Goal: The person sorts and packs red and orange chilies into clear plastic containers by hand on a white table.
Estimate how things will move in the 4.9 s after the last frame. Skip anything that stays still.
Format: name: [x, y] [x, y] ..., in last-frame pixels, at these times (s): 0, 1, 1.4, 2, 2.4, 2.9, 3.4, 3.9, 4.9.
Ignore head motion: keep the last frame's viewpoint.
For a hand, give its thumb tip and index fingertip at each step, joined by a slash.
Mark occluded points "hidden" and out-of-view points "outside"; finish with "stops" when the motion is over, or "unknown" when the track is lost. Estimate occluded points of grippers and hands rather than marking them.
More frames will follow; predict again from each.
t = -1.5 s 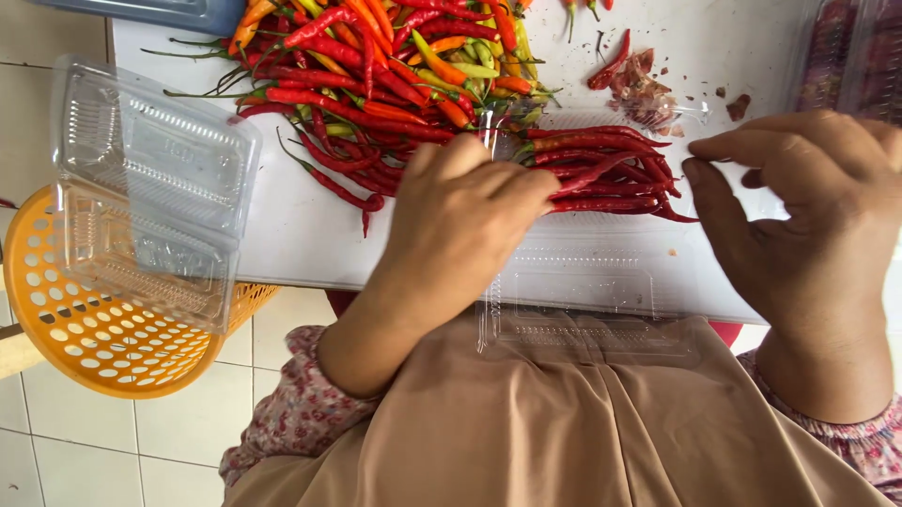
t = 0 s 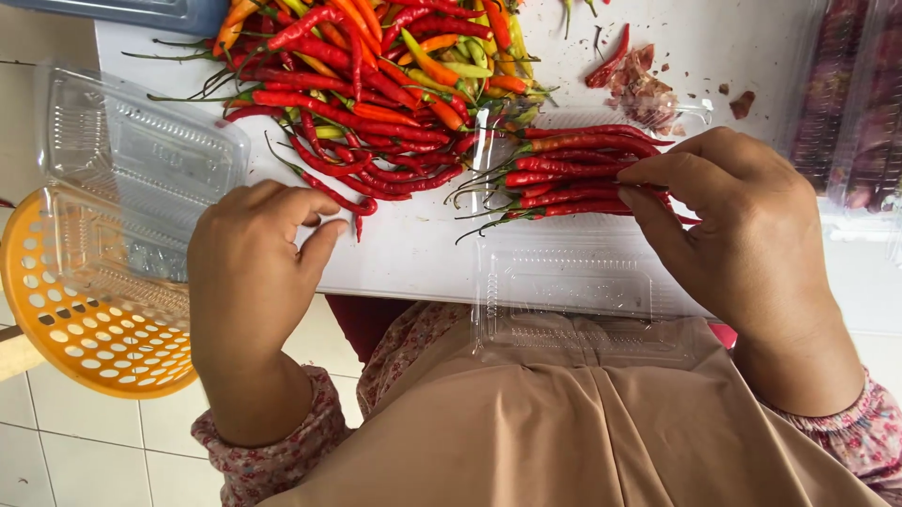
clear plastic container of long red chilies: [581, 211] [581, 211] [581, 211] [581, 211] [581, 217] [569, 224] [549, 218] [547, 229] [860, 172]
thin red chili with green stem: [331, 193] [324, 190] [328, 126] [328, 126] [328, 126] [328, 126] [328, 126] hidden hidden
left hand: [341, 222]/[332, 217] [327, 206]/[332, 188] [352, 194]/[346, 177] [460, 300]/[487, 271] [482, 300]/[488, 286] [472, 292]/[456, 261] [444, 229]/[437, 150] [450, 238]/[473, 172] outside
right hand: [629, 179]/[631, 171] [624, 187]/[625, 172] [643, 192]/[643, 183] [682, 234]/[672, 220] [696, 249]/[675, 224] [657, 317]/[676, 230] [663, 213]/[671, 144] [665, 227]/[662, 187] outside

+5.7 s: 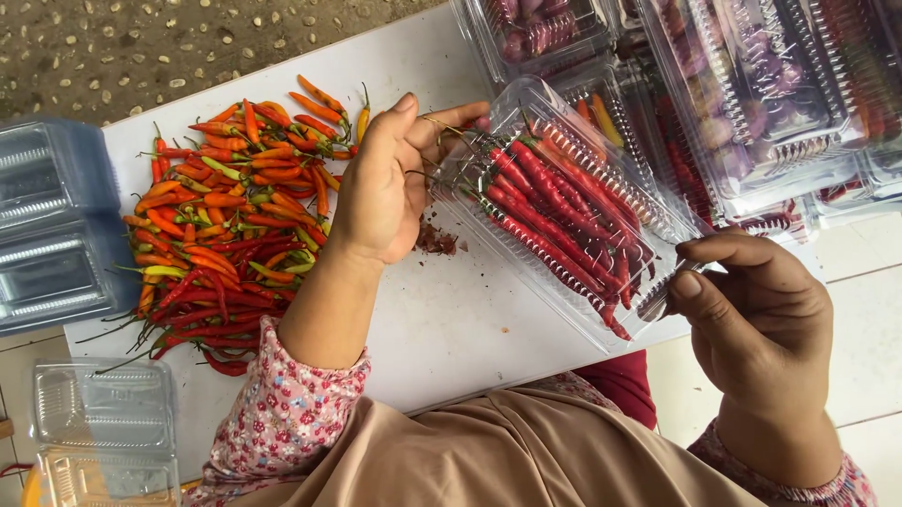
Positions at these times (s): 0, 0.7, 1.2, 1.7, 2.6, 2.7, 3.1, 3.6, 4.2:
clear plastic container of long red chilies: [564, 218] [573, 220] [570, 220] [566, 217] [603, 163] [605, 160] [616, 150] [613, 152] [603, 154]
long curved dark red chili: hidden [419, 68] hidden hidden [461, 204] stops
left hand: [408, 104]/[485, 110] [388, 110]/[449, 112] [448, 206]/[453, 168] [492, 249]/[468, 131] [534, 114]/[483, 42] [540, 109]/[488, 39] [547, 101]/[491, 30] [543, 112]/[491, 48] [468, 266]/[464, 257]
right hand: [680, 287]/[694, 251] [691, 284]/[704, 247] [694, 282]/[705, 242] [691, 283]/[705, 241] [705, 268]/[728, 243] [708, 266]/[732, 250] [708, 255]/[733, 253] [721, 262]/[752, 263] [594, 449]/[582, 408]

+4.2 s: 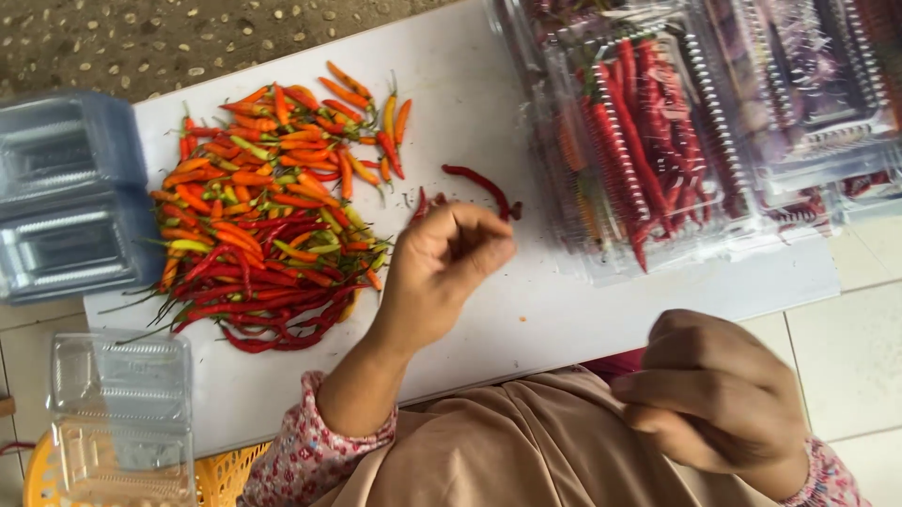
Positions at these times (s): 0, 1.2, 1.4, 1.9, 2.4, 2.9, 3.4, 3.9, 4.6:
clear plastic clamshell container: [121, 420] [121, 420] [129, 422] [141, 404] [140, 399] [134, 398] [18, 488] [114, 451] [389, 350]
left hand: [508, 246]/[504, 237] [208, 399]/[178, 393] [213, 400]/[191, 387] [223, 390]/[208, 375] [216, 385]/[210, 372] [189, 395]/[189, 387] outside [228, 467]/[217, 443] [309, 416]/[187, 389]
right hand: [638, 422]/[624, 384] [220, 400]/[194, 391] [226, 397]/[197, 378] [257, 386]/[229, 350] [253, 390]/[221, 366] [244, 393]/[200, 382] [254, 394]/[208, 371] outside/[166, 368] [428, 266]/[401, 231]

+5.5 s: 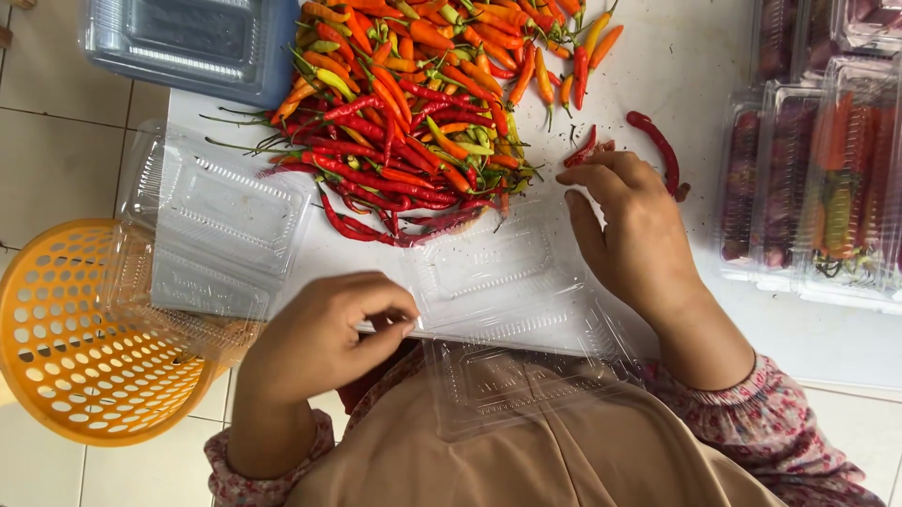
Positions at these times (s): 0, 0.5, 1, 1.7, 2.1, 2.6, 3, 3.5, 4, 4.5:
long curved dark red chili: [662, 146] [639, 126] [614, 105] [500, 102] stops
clear plastic clamshell container: [510, 317] [515, 310] [534, 311] [531, 321] [530, 331] [530, 320] [503, 296] stops
reddish shallot peel scraps: [601, 173] [601, 173] [601, 173] [589, 149] [610, 122] stops
orange chili with green tip: hidden hidden hidden hidden hidden hidden hidden [452, 133] [453, 131] [497, 141]
left hand: [408, 323]/[413, 320] [440, 257]/[420, 236] [451, 245]/[455, 230] [457, 251]/[462, 234] [457, 271]/[464, 253] [453, 247]/[459, 235] [478, 167]/[470, 175] [433, 138]/[453, 122] [439, 140]/[449, 125] [491, 163]/[495, 148]
right hand: [571, 193]/[563, 177] [637, 135]/[594, 125] [637, 131]/[614, 78] [589, 182]/[575, 188] [565, 174]/[552, 177] [527, 168]/[509, 158] [493, 189]/[490, 169] [481, 204]/[496, 177] [475, 205]/[496, 184] [495, 158]/[509, 111]

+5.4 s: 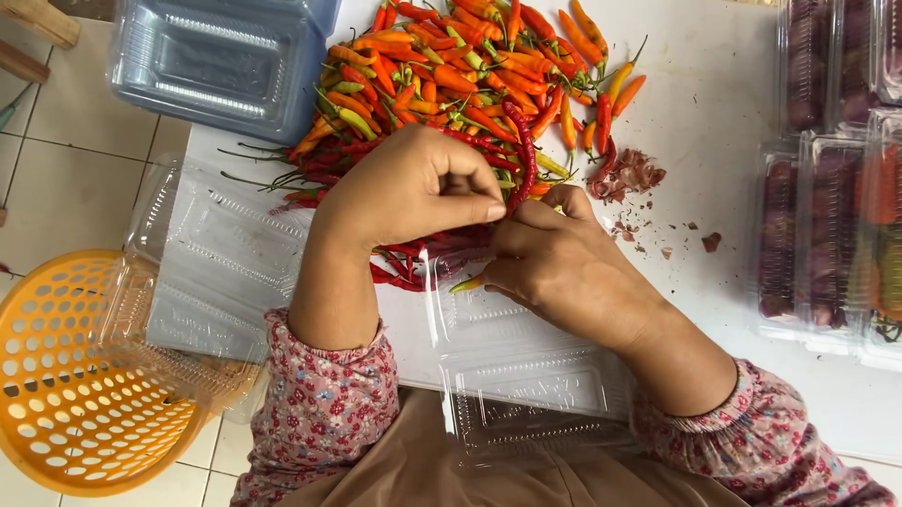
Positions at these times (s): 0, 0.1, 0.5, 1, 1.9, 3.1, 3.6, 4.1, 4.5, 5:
orange chili with green tip: [476, 283] [476, 284] [483, 300] stops
pale yellow-green chili: hidden hidden [491, 185] [499, 187] [499, 224] [476, 286] [583, 134] [552, 145] stops
left hand: [504, 210]/[503, 206] [483, 225]/[489, 224] [475, 176]/[477, 178] [492, 197]/[490, 181] [510, 130]/[487, 149] [517, 130]/[498, 141] [505, 137]/[497, 148] [492, 166]/[499, 154] [491, 175]/[509, 161] [496, 187]/[510, 169]
right hand: [483, 278]/[501, 275] [490, 285]/[486, 264] [493, 254]/[504, 248] [530, 190]/[529, 177] [518, 229]/[517, 205] [489, 286]/[510, 284] [584, 154]/[600, 159] [515, 197]/[524, 182] [516, 193]/[524, 191] [514, 194]/[530, 191]

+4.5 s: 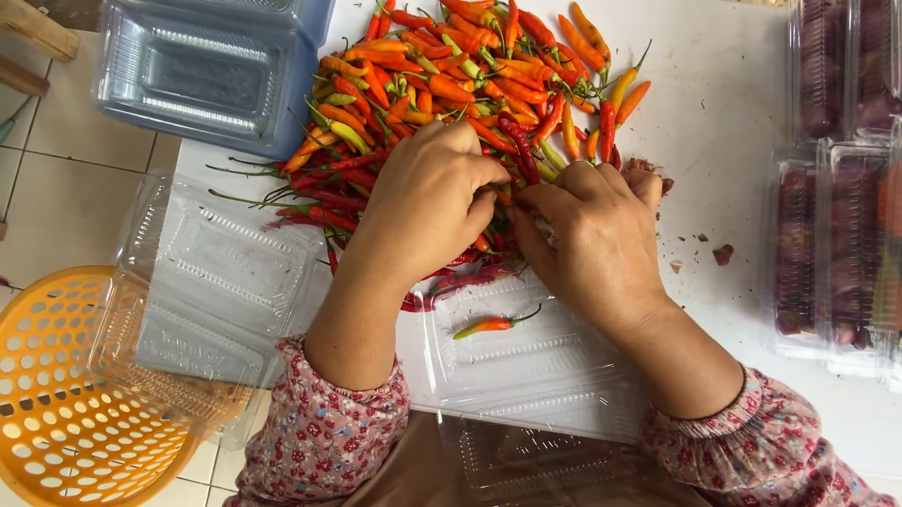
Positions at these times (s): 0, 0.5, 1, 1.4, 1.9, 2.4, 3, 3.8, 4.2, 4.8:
small orange chili: hidden [504, 196] [510, 190] [524, 182] [513, 198] [488, 291] [500, 303] stops
left hand: [490, 189]/[509, 173] [495, 201]/[510, 182] [519, 193]/[515, 183] [534, 178]/[544, 165] [508, 134]/[481, 161] [495, 140]/[487, 140] [486, 184]/[498, 164] [485, 184]/[511, 152] [505, 178]/[516, 157] [505, 160]/[463, 88]
right hand: [517, 208]/[525, 205] [515, 208]/[532, 205] [528, 197]/[544, 193] [562, 182]/[559, 169] [555, 201]/[553, 173] [496, 289]/[517, 281] [547, 200]/[549, 185] [616, 155]/[620, 118] [625, 115]/[620, 69] [479, 42]/outside

